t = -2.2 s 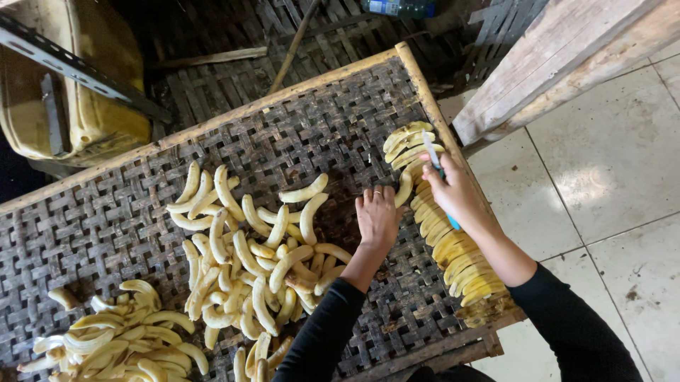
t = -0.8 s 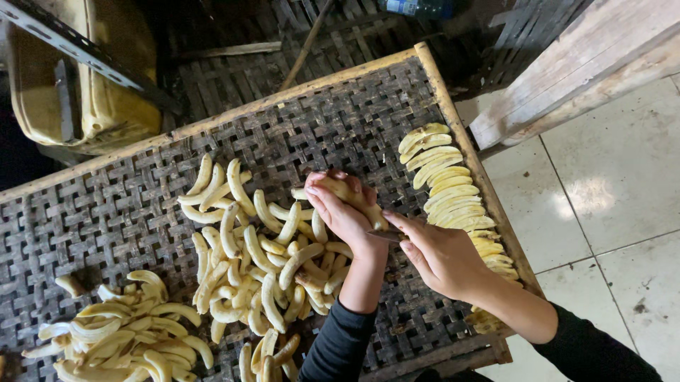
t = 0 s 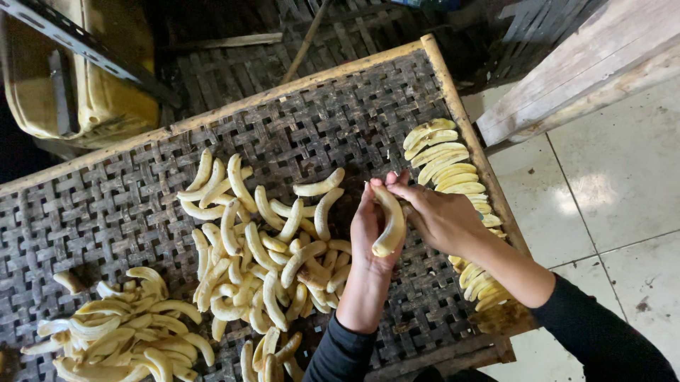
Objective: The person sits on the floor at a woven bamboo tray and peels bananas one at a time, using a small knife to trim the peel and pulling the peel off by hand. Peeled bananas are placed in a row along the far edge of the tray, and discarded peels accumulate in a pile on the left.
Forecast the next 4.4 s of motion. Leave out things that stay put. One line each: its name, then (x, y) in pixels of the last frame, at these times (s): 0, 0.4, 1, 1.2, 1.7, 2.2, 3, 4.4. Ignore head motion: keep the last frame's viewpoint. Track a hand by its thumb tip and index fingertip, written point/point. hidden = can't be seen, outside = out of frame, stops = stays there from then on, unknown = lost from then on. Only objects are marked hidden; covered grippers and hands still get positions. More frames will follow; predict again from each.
small knife with teal handle: (440, 204) (455, 192) (404, 169) (416, 108) (424, 100) (427, 104) (447, 98) (299, 317)
peeled banana: (392, 221) (384, 211) (369, 205) (365, 203) (354, 187) (391, 116) (418, 103) (417, 106)
lengthwise banana slice: hidden hidden (373, 198) (398, 128) (409, 123) (415, 122) stops
left hand: (366, 187)/(379, 187) (366, 183)/(379, 168) (360, 174)/(389, 171) (359, 174)/(375, 173) (333, 168)/(342, 160) (375, 116)/(378, 111) (398, 112)/(397, 98) (276, 291)/(271, 287)
right hand: (403, 209)/(391, 184) (402, 184)/(395, 155) (392, 187)/(382, 178) (409, 121)/(409, 118) (409, 112)/(414, 105) (404, 112)/(399, 109) (439, 90)/(447, 83) (314, 296)/(322, 282)

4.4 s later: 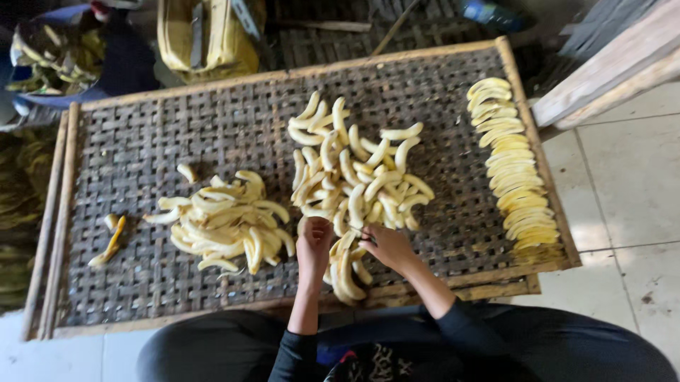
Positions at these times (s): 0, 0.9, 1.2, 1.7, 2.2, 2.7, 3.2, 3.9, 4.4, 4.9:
small knife with teal handle: (363, 236) (401, 256) stops
pale banana slice: hidden (351, 257) (354, 259) (382, 229) (469, 91) (471, 88) (481, 80) stops
pale banana slice: hidden hidden (346, 260) (378, 237) (432, 136) (432, 130) (427, 113) (474, 59) (479, 71) (479, 65)
pale banana slice: hidden hidden (339, 258) (382, 248) (423, 151) (423, 144) (420, 126) (425, 128) (419, 128) (437, 106)
left hand: (332, 228)/(327, 224) (347, 265)/(339, 268) (347, 269)/(342, 265) (374, 233)/(381, 224) (419, 133)/(421, 133) (419, 133)/(418, 131) (416, 123)/(421, 120) (411, 128)/(413, 119) (403, 126)/(405, 125) (418, 102)/(425, 101)
right hand: (362, 239)/(369, 231) (337, 278)/(359, 245) (342, 271)/(354, 239) (387, 240)/(391, 231) (463, 88)/(456, 89) (462, 77)/(458, 84) (428, 130)/(426, 105) (489, 36)/(480, 36) (494, 53)/(492, 47) (445, 102)/(431, 114)

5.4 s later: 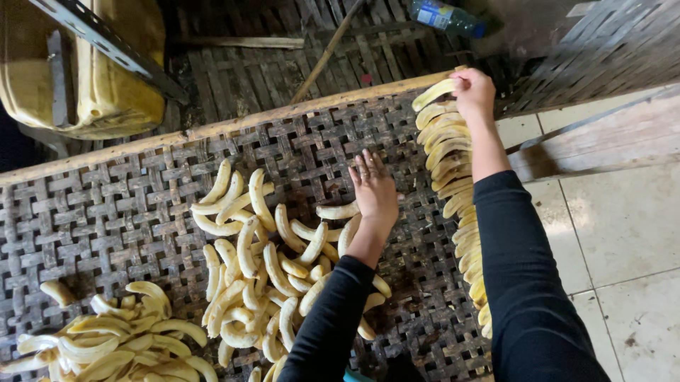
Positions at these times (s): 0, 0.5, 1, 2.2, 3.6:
small knife with teal handle: (354, 376) (354, 376) (354, 376) (354, 376) (450, 340)
left hand: (400, 192)/(370, 144) (390, 178)/(370, 142) (399, 190)/(368, 144) (381, 233)/(377, 200) (366, 268)/(370, 239)
right hand: (447, 63)/(442, 59) (449, 117)/(450, 100) (407, 108)/(423, 77) (411, 229)/(402, 209) (429, 301)/(430, 272)

